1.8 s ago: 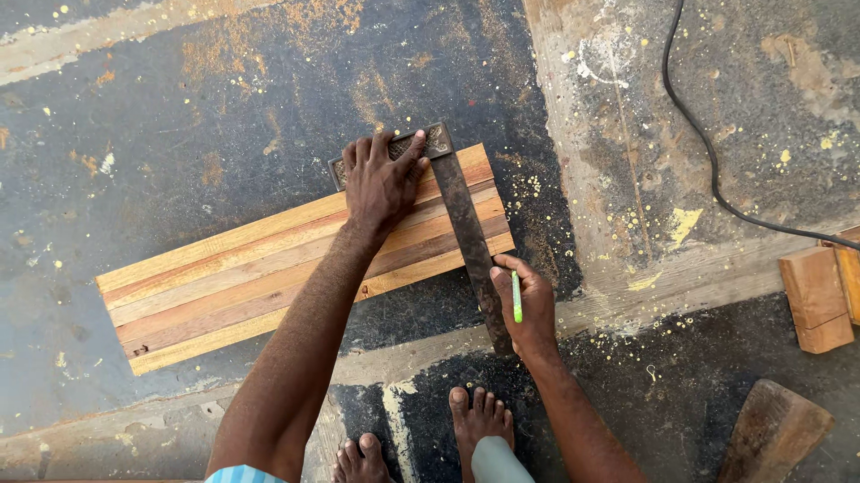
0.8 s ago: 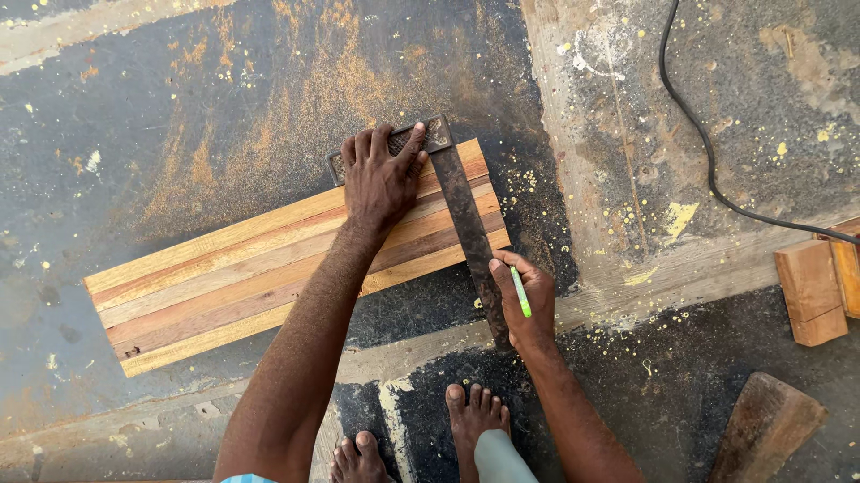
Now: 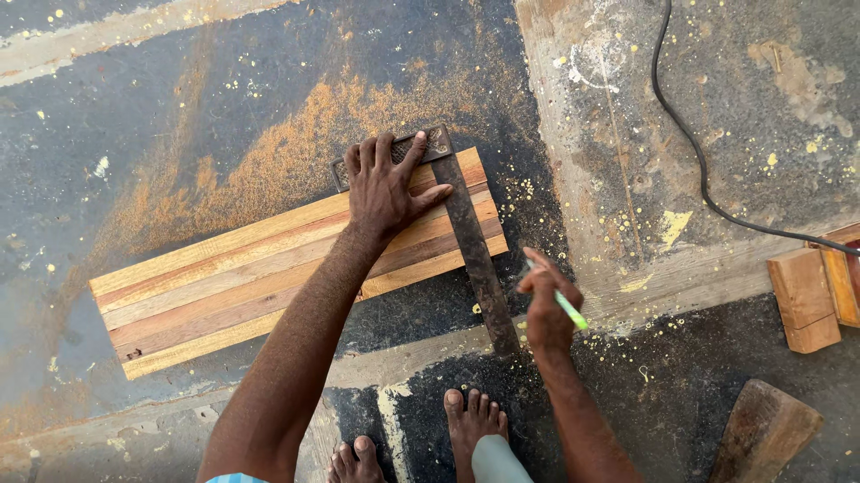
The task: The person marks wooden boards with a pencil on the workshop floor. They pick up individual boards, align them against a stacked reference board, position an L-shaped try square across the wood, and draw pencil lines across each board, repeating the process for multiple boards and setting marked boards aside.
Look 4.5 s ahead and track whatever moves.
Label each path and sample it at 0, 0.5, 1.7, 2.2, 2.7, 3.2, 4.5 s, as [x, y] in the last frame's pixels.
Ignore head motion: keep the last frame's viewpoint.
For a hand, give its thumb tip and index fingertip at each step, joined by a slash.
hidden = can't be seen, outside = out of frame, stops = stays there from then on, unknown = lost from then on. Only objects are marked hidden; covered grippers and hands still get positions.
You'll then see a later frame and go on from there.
metal try square: [460, 205] [465, 204] [466, 202] [465, 201] [252, 400] outside [145, 290]
green pen: [562, 301] [493, 165] [490, 115] [566, 291] [263, 275] [2, 438] outside
left hand: [451, 193]/[421, 134] [457, 186]/[426, 125] [457, 186]/[426, 126] [452, 187]/[418, 127] [186, 321]/[242, 246] outside outside/[24, 439]
right hand: [534, 264]/[522, 252] [467, 162]/[462, 145] [470, 126]/[469, 121] [545, 295]/[539, 280] [249, 390]/[240, 304] [35, 479]/outside [120, 237]/[104, 217]

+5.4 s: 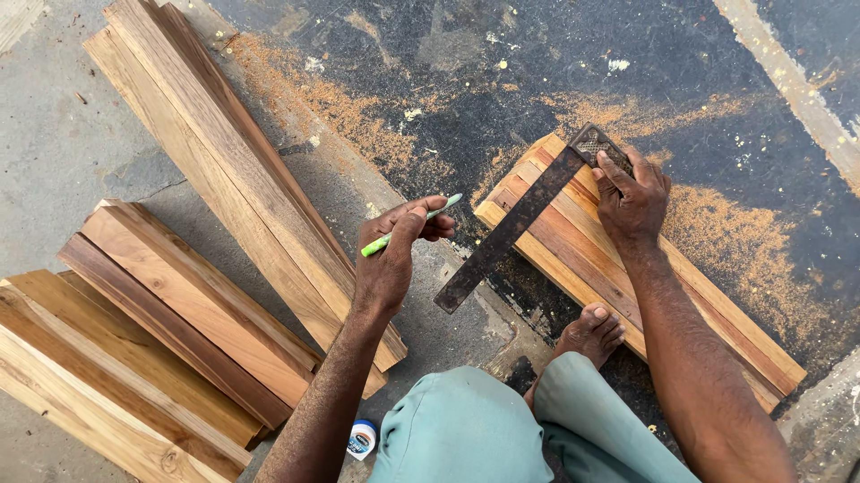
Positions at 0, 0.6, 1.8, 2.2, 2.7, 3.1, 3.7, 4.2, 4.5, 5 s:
metal try square: [539, 196] [536, 195] [520, 200] [517, 199] [598, 316] [510, 386] [501, 384] stops
green pen: [407, 227] [419, 229] [524, 153] [489, 221] [444, 272] [556, 419] [683, 470] [598, 478] stops
pale wooden board with a knot: [614, 313] [614, 313] [614, 313] [614, 313] [614, 313] [614, 313] [614, 313] [614, 313] [589, 341] [539, 335]
left hand: [418, 210]/[439, 200] [429, 213]/[452, 205] [526, 156]/[523, 146] [493, 223]/[494, 211] [451, 253]/[443, 262] [547, 398]/[524, 391] [546, 310]/[533, 286] [478, 174]/[439, 146] [451, 183]/[423, 183] [416, 201]/[383, 212]
right hand: [590, 167]/[597, 150] [588, 168]/[594, 151] [572, 173]/[579, 154] [570, 177]/[576, 159] [650, 348]/[693, 326] [555, 412]/[576, 397] [636, 458]/[625, 442] [660, 444]/[743, 412] [707, 421]/[727, 430] [626, 415]/[647, 416]

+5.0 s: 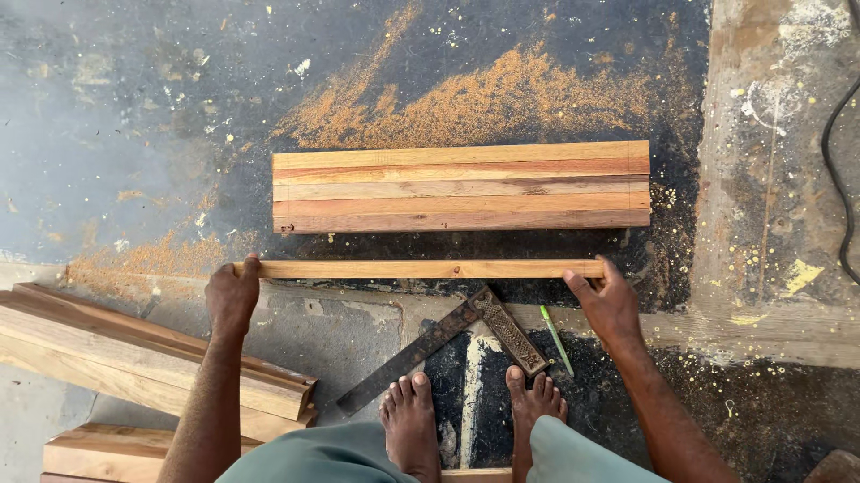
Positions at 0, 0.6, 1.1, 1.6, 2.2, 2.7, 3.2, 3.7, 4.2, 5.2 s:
metal try square: [441, 333] [441, 333] [441, 333] [441, 333] [419, 343] [414, 255] [557, 105] [597, 133] [582, 153] [587, 153]
green pen: [556, 339] [556, 339] [556, 339] [556, 339] [556, 339] [556, 339] [626, 344] [701, 188] [678, 195] [656, 194]
pale wooden board with a knot: [421, 270] [371, 279] stops
golden wooden board: [461, 154] [462, 153] [450, 115] [437, 175] [442, 185] stops
stack of brown wooden boards: [461, 196] [463, 194] [447, 166] [440, 217] stops
left hand: [252, 250]/[246, 277] [364, 256]/[379, 166] [339, 194]/[362, 126] [322, 203]/[333, 160] [442, 416]/[441, 404] [482, 346]/[490, 334] [513, 220]/[550, 156] [538, 218]/[590, 183] [528, 262]/[582, 201] [527, 264]/[597, 204]
right hand: [564, 273]/[603, 256] [554, 235]/[524, 150] [523, 192]/[511, 144] [559, 232]/[582, 201] [471, 350]/[476, 325] [549, 329]/[539, 318] [601, 344]/[592, 347] [669, 199]/[657, 195] [644, 203]/[631, 202] [625, 206]/[621, 203]

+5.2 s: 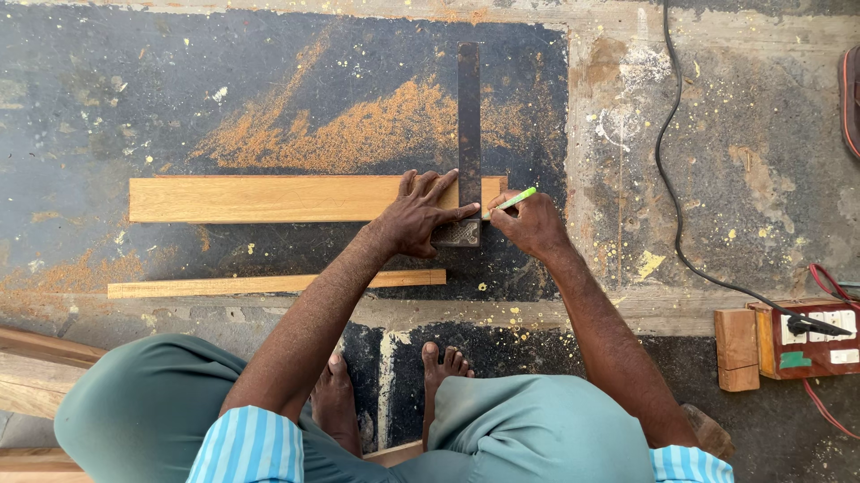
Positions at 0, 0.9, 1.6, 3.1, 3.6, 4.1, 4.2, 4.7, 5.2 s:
metal try square: [469, 168] [469, 155] [630, 283] [463, 220] [461, 198] [461, 192] [461, 193] [461, 190] [463, 235]
green pen: [513, 200] [577, 251] [655, 325] [546, 242] [514, 238] [513, 234] [513, 234] [532, 231] [481, 301]
left hand: [425, 264]/[477, 211] [442, 234]/[477, 186] [355, 225]/[380, 184] [440, 210]/[450, 184] [437, 209]/[448, 182] [433, 208]/[450, 181] [434, 209]/[450, 181] [449, 210]/[449, 174] [449, 204]/[457, 169]
right hand: [490, 211]/[490, 208] [560, 228]/[558, 213] [600, 314]/[605, 318] [559, 264]/[564, 236] [503, 243]/[507, 233] [500, 238]/[505, 229] [500, 238]/[505, 229] [508, 236]/[508, 226] [465, 294]/[467, 290]

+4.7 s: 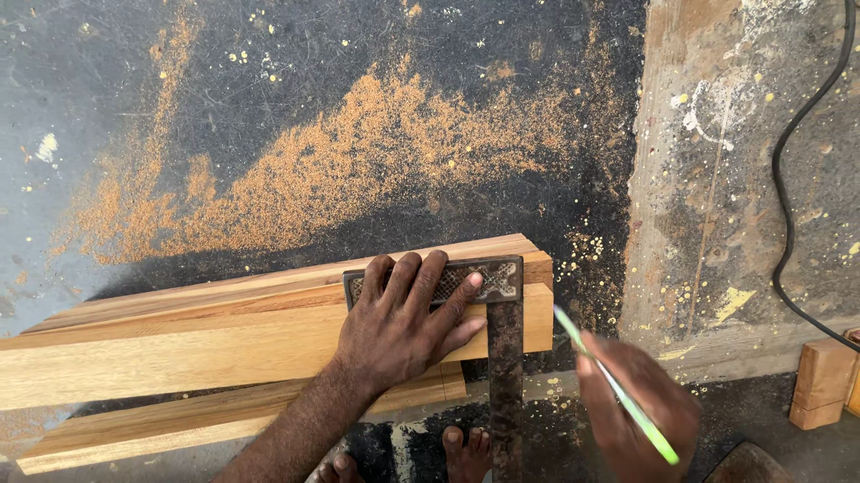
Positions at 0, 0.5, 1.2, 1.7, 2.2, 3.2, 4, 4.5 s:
metal try square: [505, 346] [497, 336] [615, 347] [707, 356] [570, 353] [526, 339] [530, 338] [532, 344]
green pen: [615, 385] [522, 397] [608, 423] [678, 444] [589, 434] [601, 369] [591, 373] [604, 418]
golden wooden board: [269, 346] [269, 346] [314, 315] [270, 299] [304, 346] stops
left hand: [479, 327]/[475, 272] [475, 298]/[485, 253] [356, 308]/[355, 242] [205, 296]/[229, 279] [446, 342]/[418, 296] [474, 324]/[503, 283] [482, 347]/[508, 296] [501, 342]/[508, 291]
right hand: [570, 359]/[568, 343] [500, 386]/[500, 367] unknown

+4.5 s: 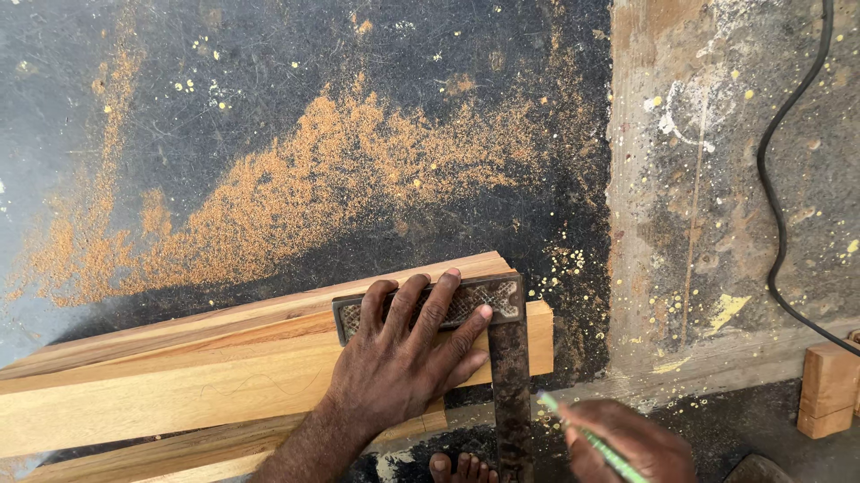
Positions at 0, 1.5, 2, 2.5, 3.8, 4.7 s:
metal try square: [509, 365] [702, 372] [492, 366] [411, 221] [432, 222] [415, 304]
green pen: [594, 440] outside [663, 400] [544, 285] [520, 269] [665, 436]
golden wooden board: [262, 382] [240, 320] [188, 417] stops
left hand: [477, 364]/[482, 309] [287, 325]/[266, 295] [406, 429]/[398, 302] [399, 326]/[435, 293] [406, 353]/[457, 296] [399, 357]/[416, 338]
right hand: [566, 421]/[561, 395] [656, 442]/[641, 434] [618, 402]/[615, 367] [515, 300]/[498, 280] [494, 300]/[490, 284] [629, 416]/[632, 377]

